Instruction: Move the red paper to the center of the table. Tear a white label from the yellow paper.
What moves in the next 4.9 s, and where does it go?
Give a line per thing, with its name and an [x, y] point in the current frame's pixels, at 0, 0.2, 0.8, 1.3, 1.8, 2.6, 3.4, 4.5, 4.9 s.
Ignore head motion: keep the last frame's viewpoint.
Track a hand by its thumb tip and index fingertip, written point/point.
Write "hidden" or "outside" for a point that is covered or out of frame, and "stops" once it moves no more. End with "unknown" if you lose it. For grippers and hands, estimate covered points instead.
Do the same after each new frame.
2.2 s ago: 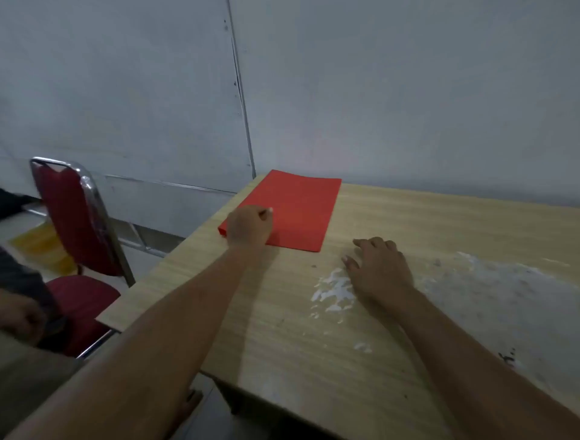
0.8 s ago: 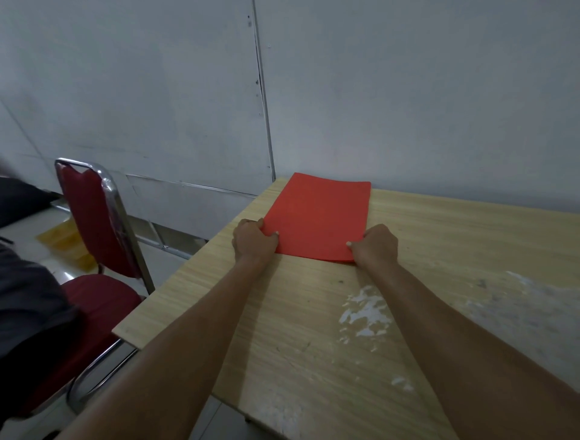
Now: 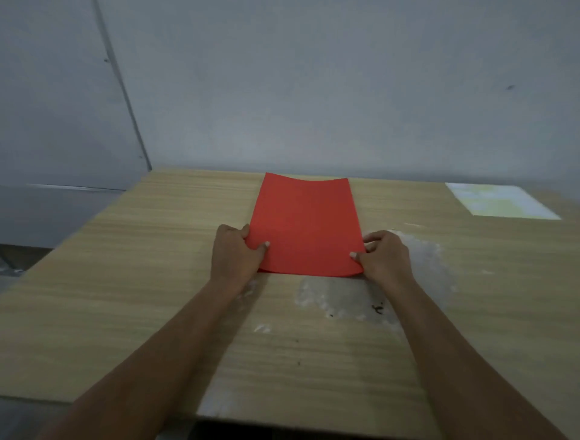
red paper folder: [306, 224] [339, 238] [358, 266] [356, 263] [350, 262] stops
yellow label sheet: [501, 201] [501, 201] [501, 201] [501, 201] [501, 201] [501, 201] [499, 213] [471, 263] [477, 262]
left hand: [267, 241]/[244, 223] [300, 254]/[277, 230] [321, 292]/[292, 257] [357, 291]/[338, 256] [360, 290]/[338, 260] [480, 233]/[469, 228] [486, 228]/[467, 231] [462, 282]/[442, 260] [468, 288]/[442, 257]
right hand: [350, 254]/[364, 242] [390, 273]/[404, 261] [428, 315]/[442, 300] [381, 288]/[398, 261] [385, 286]/[393, 262] [501, 246]/[498, 242] [520, 222]/[551, 224] [495, 276]/[506, 260] [463, 271]/[464, 261]

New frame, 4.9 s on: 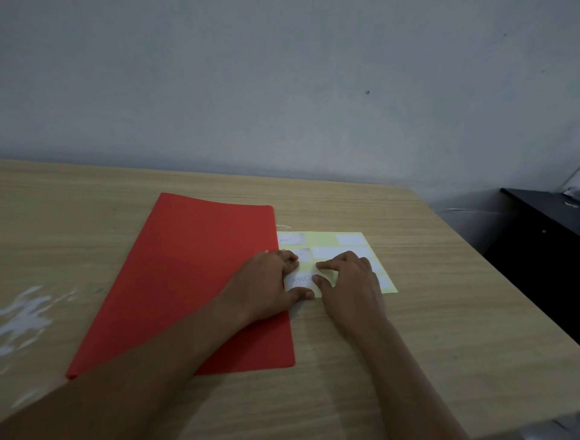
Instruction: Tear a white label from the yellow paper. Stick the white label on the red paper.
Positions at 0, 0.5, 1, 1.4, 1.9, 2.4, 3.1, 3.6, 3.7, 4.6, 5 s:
white label: [302, 279] [301, 278] [302, 278] [312, 266] [281, 232] [264, 223] [257, 220] stops
left hand: [315, 292]/[301, 259] [314, 293]/[300, 257] [315, 294]/[299, 255] [316, 286]/[299, 266] [265, 228]/[262, 233] [247, 218]/[248, 223] [245, 220]/[245, 224] [243, 220]/[242, 225] [243, 221]/[241, 224] [247, 219]/[248, 218] [245, 219]/[240, 225]
right hand: [316, 273]/[320, 262] [316, 270]/[317, 271] [326, 273]/[318, 271] [336, 260]/[330, 261] [303, 229]/[298, 229] [279, 222]/[279, 217] [274, 220]/[277, 212] [272, 218]/[276, 213] [272, 218]/[275, 213] [275, 221]/[268, 215] [262, 225]/[268, 221]

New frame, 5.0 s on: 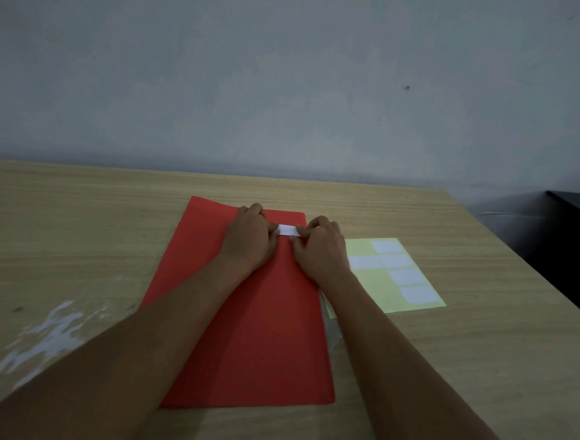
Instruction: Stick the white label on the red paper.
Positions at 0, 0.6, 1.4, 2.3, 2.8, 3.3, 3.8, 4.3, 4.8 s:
left hand: [277, 227]/[270, 232] [278, 231]/[277, 228] [284, 243]/[279, 231] [286, 244]/[274, 230] [287, 244]/[281, 221] [288, 243]/[285, 221] [285, 243]/[275, 222] [286, 245]/[278, 230] [285, 244]/[273, 226]
right hand: [295, 234]/[299, 229] [292, 240]/[299, 224] [294, 241]/[298, 227] [294, 243]/[303, 231] [294, 243]/[297, 225] [294, 241]/[295, 225] [294, 240]/[303, 225] [292, 246]/[302, 234] [292, 246]/[304, 232]

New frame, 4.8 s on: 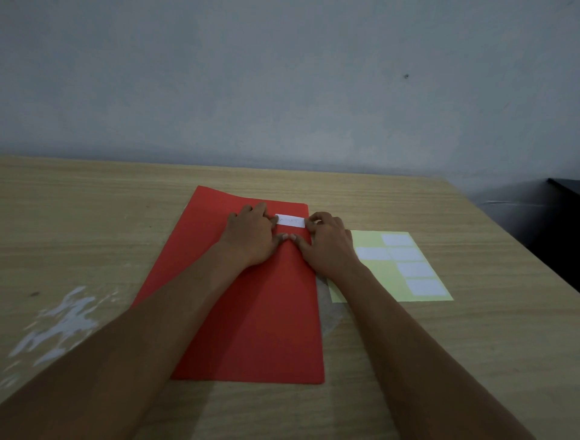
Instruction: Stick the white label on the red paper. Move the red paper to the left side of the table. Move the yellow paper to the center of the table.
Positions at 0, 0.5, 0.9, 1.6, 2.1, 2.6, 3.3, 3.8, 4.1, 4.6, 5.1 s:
red paper folder: [245, 282] [245, 282] [245, 282] [244, 278] [184, 254] [133, 231] [117, 221] [112, 218] [101, 215] stops
yellow label sheet: [382, 265] [382, 265] [382, 265] [382, 265] [382, 265] [382, 265] [382, 265] [382, 265] [382, 265] [382, 265] [368, 256]
white label: [290, 220] [290, 221] [156, 175] stops
left hand: [287, 232]/[275, 216] [288, 234]/[280, 214] [262, 221]/[259, 215] [186, 246]/[171, 240] [119, 231]/[102, 228] [59, 209]/[41, 208] [39, 195]/[25, 192] [66, 200]/[52, 192] [172, 240]/[173, 229] [223, 271]/[220, 252] [337, 279]/[324, 255]
right hand: [294, 234]/[306, 221] [294, 234]/[305, 216] [298, 233]/[317, 231] [293, 262]/[314, 255] [232, 235]/[252, 225] [174, 212]/[192, 203] [150, 200]/[173, 193] [151, 206]/[166, 197] [194, 232]/[206, 214] [248, 267]/[255, 249] [373, 266]/[376, 251]

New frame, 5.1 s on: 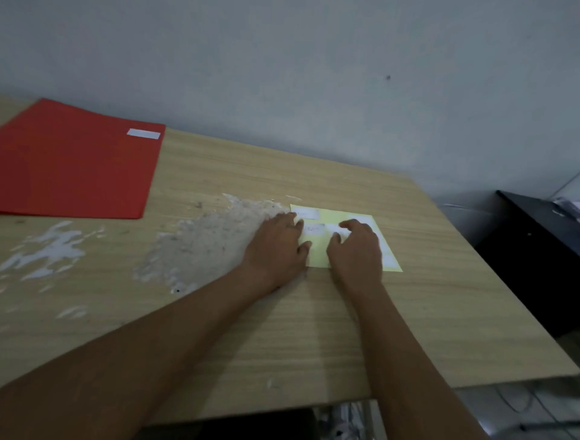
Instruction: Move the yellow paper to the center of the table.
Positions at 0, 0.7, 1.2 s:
yellow label sheet: [336, 236] [328, 200] [323, 185]
left hand: [306, 243]/[297, 224] [302, 199]/[295, 185] [300, 181]/[295, 170]
right hand: [339, 236]/[342, 225] [335, 206]/[345, 197] [331, 190]/[340, 183]

